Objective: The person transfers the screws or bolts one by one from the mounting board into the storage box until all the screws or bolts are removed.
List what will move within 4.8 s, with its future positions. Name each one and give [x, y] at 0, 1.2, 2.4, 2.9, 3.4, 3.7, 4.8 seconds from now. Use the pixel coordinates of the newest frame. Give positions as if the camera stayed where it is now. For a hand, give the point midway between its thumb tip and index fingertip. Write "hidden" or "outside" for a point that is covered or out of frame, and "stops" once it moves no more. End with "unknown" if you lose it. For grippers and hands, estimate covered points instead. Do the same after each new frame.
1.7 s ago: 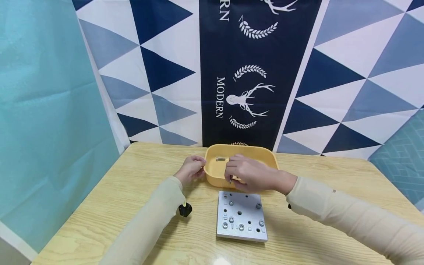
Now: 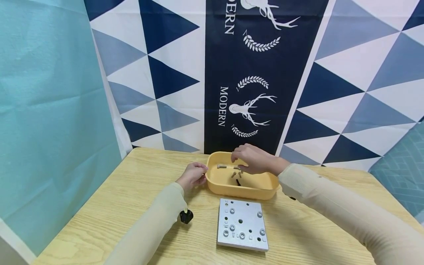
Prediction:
right hand: [243, 165] [241, 194] [243, 233] [246, 235] [247, 236] [248, 236] [249, 233]

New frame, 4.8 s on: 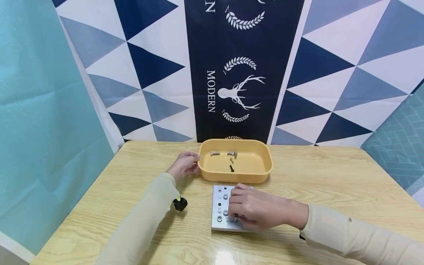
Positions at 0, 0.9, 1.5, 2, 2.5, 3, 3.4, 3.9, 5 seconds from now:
silver socket-head bolt: [236, 216] [234, 199] [234, 179] [234, 171] [234, 163] [234, 158] [235, 155] [235, 163] [235, 163]
right hand: [242, 218] [242, 198] [241, 180] [242, 170] [241, 162] [242, 156] [242, 152] [240, 156] [232, 185]

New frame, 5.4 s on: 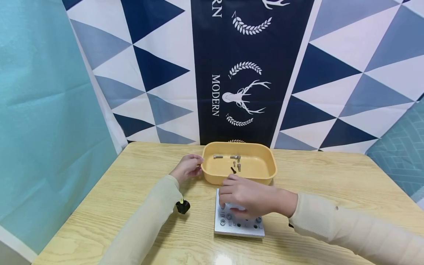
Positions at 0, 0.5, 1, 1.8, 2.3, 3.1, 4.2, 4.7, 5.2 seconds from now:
silver socket-head bolt: [223, 222] [223, 222] [222, 223] [222, 223] [222, 222] [224, 213] [233, 183] [238, 164] [245, 160]
right hand: [234, 209] [232, 219] [232, 224] [230, 224] [229, 223] [231, 215] [241, 181] [246, 162] [252, 158]

